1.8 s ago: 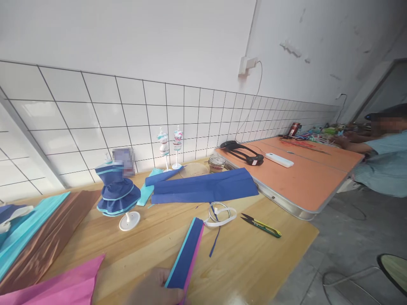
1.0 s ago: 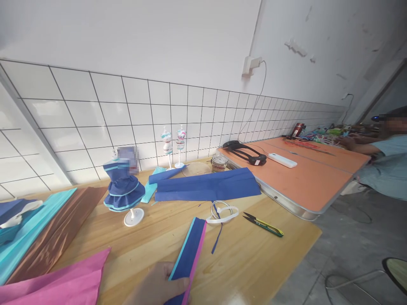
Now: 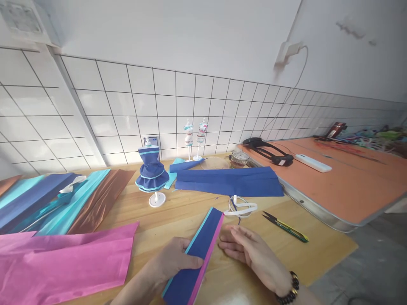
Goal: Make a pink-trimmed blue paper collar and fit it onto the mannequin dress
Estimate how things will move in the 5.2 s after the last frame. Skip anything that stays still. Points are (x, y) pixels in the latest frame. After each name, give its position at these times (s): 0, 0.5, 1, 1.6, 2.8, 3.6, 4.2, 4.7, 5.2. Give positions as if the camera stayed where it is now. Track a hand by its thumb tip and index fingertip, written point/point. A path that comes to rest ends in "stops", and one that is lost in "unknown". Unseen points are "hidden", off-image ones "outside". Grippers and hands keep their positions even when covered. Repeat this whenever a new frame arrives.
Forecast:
blue paper strip with pink and turquoise trim: (196, 257) (197, 245) (198, 241) (204, 234) (197, 239) (194, 242) (189, 246) (189, 247) (182, 252)
left hand: (207, 263)/(204, 262) (204, 246)/(202, 253) (202, 247)/(199, 250) (203, 249)/(200, 252) (186, 262)/(178, 261) (180, 266)/(173, 266) (175, 269)/(171, 270) stops
right hand: (231, 228)/(226, 232) (225, 210)/(222, 212) (227, 210)/(222, 208) (230, 212)/(224, 207) (243, 223)/(236, 218) (241, 216)/(229, 209) (232, 246)/(217, 234) (252, 229)/(243, 225) (289, 227)/(283, 218)

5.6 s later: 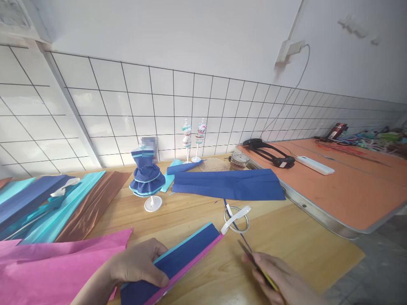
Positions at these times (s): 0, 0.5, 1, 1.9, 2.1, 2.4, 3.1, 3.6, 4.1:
blue paper strip with pink and turquoise trim: (176, 262) (176, 260) (173, 259) (172, 256) (171, 255) (170, 254) (166, 253) (164, 251) (164, 244)
yellow and black thread snips: (259, 266) (243, 276) (244, 270) (234, 255) (232, 252) (233, 253) (231, 254) (242, 256) (236, 236)
left hand: (169, 286)/(170, 282) (174, 279)/(172, 282) (171, 271)/(172, 273) (165, 275)/(168, 279) (163, 274)/(165, 277) (161, 273)/(163, 276) (158, 272)/(161, 274) (163, 261)/(161, 268) (167, 253)/(167, 257)
right hand: (255, 253)/(247, 260) (235, 253)/(225, 274) (234, 250)/(226, 265) (223, 234)/(217, 247) (223, 234)/(218, 247) (223, 234)/(219, 247) (222, 234)/(219, 248) (236, 265)/(231, 259) (240, 239)/(230, 231)

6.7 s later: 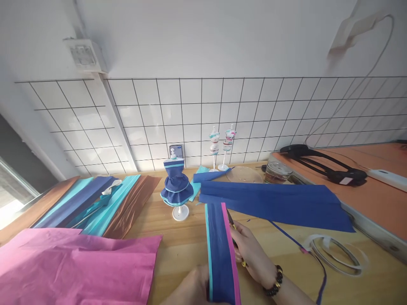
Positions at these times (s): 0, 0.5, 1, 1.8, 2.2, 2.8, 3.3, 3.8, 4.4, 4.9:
blue paper strip with pink and turquoise trim: hidden (164, 238) (170, 226) (182, 236) (183, 237) (188, 246) stops
yellow and black thread snips: (235, 237) (229, 237) (223, 243) (225, 240) (221, 252) (219, 289) (215, 292) (217, 290) (219, 296) (213, 296)
right hand: (223, 221)/(227, 234) (220, 226)/(216, 232) (209, 254)/(210, 236) (212, 244)/(212, 236) (219, 245)/(227, 270) (215, 283)/(230, 299) (212, 282)/(222, 302) (211, 276)/(221, 299) (206, 280)/(216, 304) (205, 283)/outside

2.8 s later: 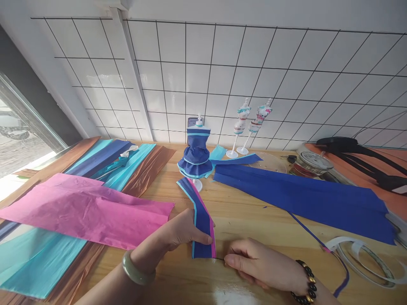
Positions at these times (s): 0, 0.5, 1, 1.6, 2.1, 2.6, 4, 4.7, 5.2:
yellow and black thread snips: (229, 261) (224, 262) (227, 261) (229, 267) (222, 265) (220, 265) (237, 226) (237, 226) (238, 221)
left hand: (214, 243)/(212, 230) (211, 244)/(210, 231) (210, 252)/(210, 234) (210, 253)/(208, 237) (210, 254)/(209, 238) (210, 253)/(208, 238) (224, 238)/(223, 229) (192, 196)/(199, 197) (201, 198)/(204, 199)
right hand: (226, 255)/(239, 272) (223, 254)/(229, 271) (223, 248)/(228, 269) (217, 250)/(223, 272) (216, 252)/(221, 272) (214, 255)/(218, 272) (223, 236)/(236, 238) (227, 238)/(233, 239) (226, 225)/(228, 229)

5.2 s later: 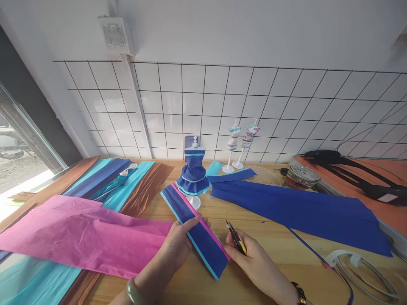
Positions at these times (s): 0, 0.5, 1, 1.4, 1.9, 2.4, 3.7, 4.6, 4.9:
blue paper strip with pink and turquoise trim: (195, 230) (192, 225) (192, 224) (194, 225) (187, 218) (190, 222) (194, 229) stops
yellow and black thread snips: (237, 238) (240, 235) (244, 232) (244, 243) (236, 245) (243, 248) (234, 261) (241, 244) (246, 231)
left hand: (200, 215)/(203, 217) (203, 217)/(202, 218) (200, 214)/(199, 216) (203, 218)/(201, 216) (200, 214)/(198, 213) (200, 214)/(199, 216) (212, 240)/(212, 252) (225, 247)/(226, 258) (220, 241)/(222, 239)

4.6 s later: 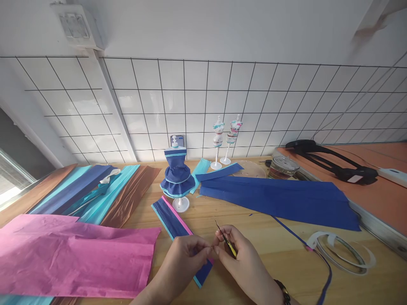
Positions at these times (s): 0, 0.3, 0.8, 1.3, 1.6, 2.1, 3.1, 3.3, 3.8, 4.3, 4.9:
blue paper strip with pink and turquoise trim: (179, 233) (179, 233) (179, 233) (179, 233) (183, 242) (182, 244) (192, 237) (191, 241) (188, 236) (176, 226) (176, 231)
yellow and black thread snips: (228, 242) (234, 228) (231, 229) (232, 225) (230, 226) (217, 252) (238, 239) (237, 240) (231, 236) (222, 250) (225, 267)
left hand: (212, 248)/(215, 259) (207, 242)/(211, 239) (206, 245)/(213, 248) (180, 221)/(183, 217) (161, 214)/(160, 204) (167, 217)/(169, 207) (207, 235)/(224, 259) (206, 233)/(211, 236) (206, 236)/(203, 229) (194, 227)/(193, 225) (199, 231)/(194, 223)
right hand: (216, 245)/(215, 239) (225, 231)/(225, 226) (229, 238)/(224, 230) (234, 229)/(229, 219) (234, 231)/(229, 221) (209, 258)/(206, 244) (225, 239)/(220, 232) (221, 242)/(217, 234) (215, 241)/(215, 233) (221, 238)/(217, 259) (213, 244)/(217, 266)

